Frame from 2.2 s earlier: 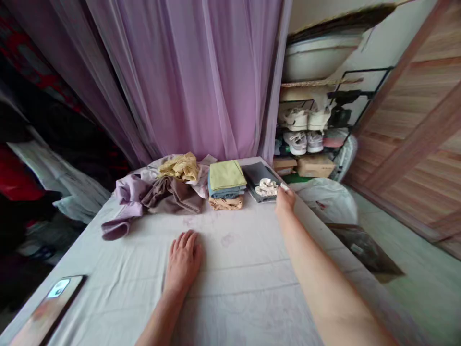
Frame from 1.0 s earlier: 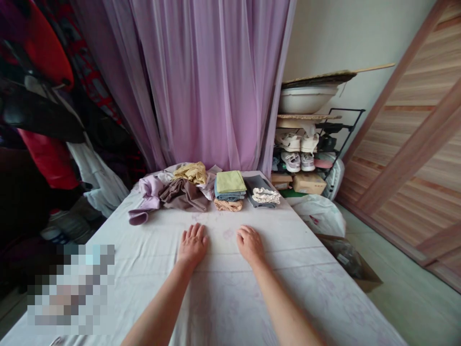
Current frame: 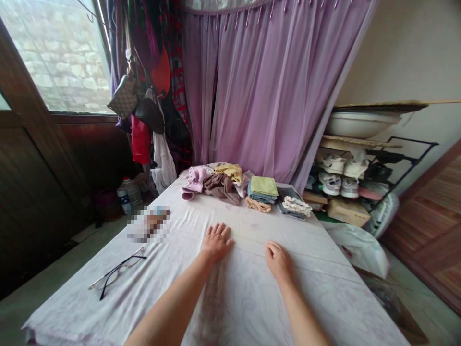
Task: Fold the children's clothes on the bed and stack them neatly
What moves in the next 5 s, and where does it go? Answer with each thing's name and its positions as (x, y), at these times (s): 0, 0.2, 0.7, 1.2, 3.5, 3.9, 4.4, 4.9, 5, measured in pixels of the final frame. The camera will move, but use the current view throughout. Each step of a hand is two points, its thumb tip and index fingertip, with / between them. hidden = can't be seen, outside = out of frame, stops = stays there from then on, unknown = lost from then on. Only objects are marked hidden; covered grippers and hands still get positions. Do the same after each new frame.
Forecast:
brown children's trousers: (222, 187) (222, 187) (222, 187) (222, 187) (232, 178) (238, 190) (233, 202) (228, 201) (228, 200)
left hand: (232, 240)/(230, 228) (229, 244)/(227, 232) (223, 249)/(222, 237) (220, 237)/(218, 228) (232, 153)/(232, 158) (226, 155)/(219, 159) (227, 183)/(229, 183) unknown
right hand: (269, 248)/(262, 246) (270, 252)/(264, 250) (270, 254)/(264, 252) (254, 230)/(249, 228) (260, 216)/(256, 217) (261, 216)/(257, 217) (250, 220)/(250, 213) (246, 222)/(244, 213) (247, 221)/(244, 214)

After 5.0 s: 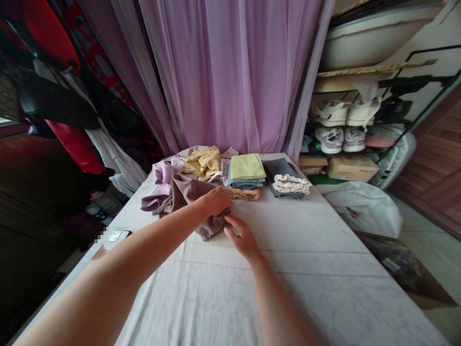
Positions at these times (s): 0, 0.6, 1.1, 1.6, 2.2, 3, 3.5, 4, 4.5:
brown children's trousers: (198, 204) (200, 180) (203, 224) (227, 245) (227, 244) (222, 234) (223, 235) (220, 237) (216, 240)
left hand: (224, 209)/(227, 210) (181, 154)/(180, 144) (247, 258)/(258, 235) (209, 213)/(213, 210) (194, 206)/(191, 203) (202, 240)/(201, 236) (206, 253)/(207, 234) (209, 281)/(212, 253) (175, 270)/(189, 265)
right hand: (225, 228)/(221, 217) (242, 214)/(240, 205) (294, 211)/(287, 204) unknown

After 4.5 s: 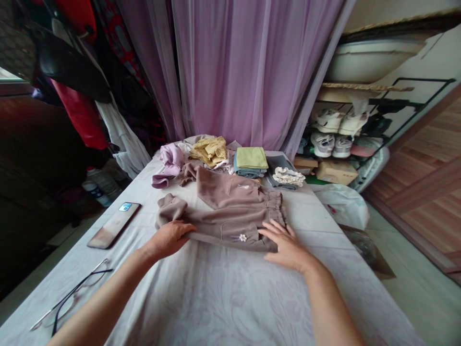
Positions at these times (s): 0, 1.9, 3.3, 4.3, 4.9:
brown children's trousers: (227, 211) (236, 217) (240, 229) (225, 224) (224, 224)
left hand: (187, 236)/(198, 234) (184, 179)/(178, 184) (200, 198)/(200, 188) (165, 192)/(164, 188) (172, 189)/(171, 191)
right hand: (270, 254)/(255, 234) (279, 208)/(281, 208) unknown

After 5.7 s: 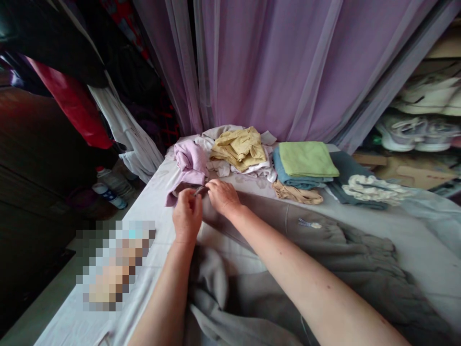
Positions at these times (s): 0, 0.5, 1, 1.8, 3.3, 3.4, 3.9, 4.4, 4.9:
brown children's trousers: (277, 264) (282, 267) (286, 266) (287, 259) (293, 274) (288, 268) (291, 268) (288, 265) (281, 262)
left hand: (198, 198)/(196, 194) (219, 211)/(212, 196) (197, 199)/(198, 187) (204, 218)/(203, 204) (214, 233)/(213, 236) (214, 237)/(214, 237) (197, 201)/(196, 196) (194, 196)/(189, 192) (266, 234)/(265, 220)
right hand: (210, 192)/(206, 187) (261, 221)/(257, 204) unknown

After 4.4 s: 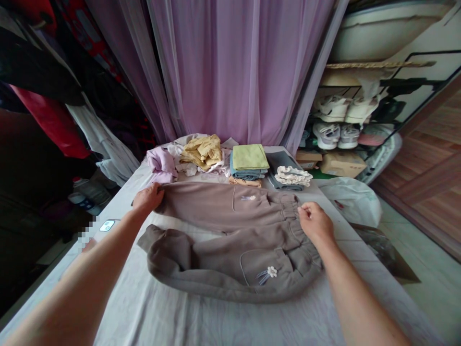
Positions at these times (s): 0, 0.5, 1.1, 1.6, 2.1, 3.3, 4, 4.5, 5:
left hand: (163, 193)/(160, 191) (218, 217)/(220, 207) (210, 212)/(210, 200) (186, 202)/(185, 191) (142, 196)/(137, 198) (143, 194)/(143, 190) (156, 201)/(163, 200) (158, 203)/(162, 200) (161, 202)/(163, 198)
right hand: (299, 209)/(297, 210) (280, 200)/(285, 199) (249, 211)/(245, 201) stops

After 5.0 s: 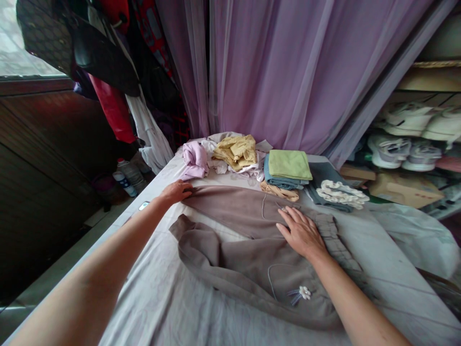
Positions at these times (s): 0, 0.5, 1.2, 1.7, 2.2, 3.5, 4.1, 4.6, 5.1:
brown children's trousers: (258, 247) (258, 247) (259, 246) (259, 247) (259, 247) (255, 242) (248, 244) (249, 245) (257, 249)
left hand: (190, 193)/(192, 189) (192, 191)/(193, 190) (194, 183)/(191, 183) (228, 203)/(226, 191) (213, 200)/(209, 187) (211, 201)/(214, 196) (211, 202)/(213, 196) (212, 202)/(210, 193) (212, 201)/(208, 188)
right hand: (280, 223)/(277, 211) (280, 222)/(277, 210) (280, 222)/(278, 211) (280, 223)/(278, 211) (280, 223)/(278, 211) (222, 184)/(219, 184) (210, 183)/(210, 182) (211, 185)/(210, 181) (231, 201)/(232, 191)

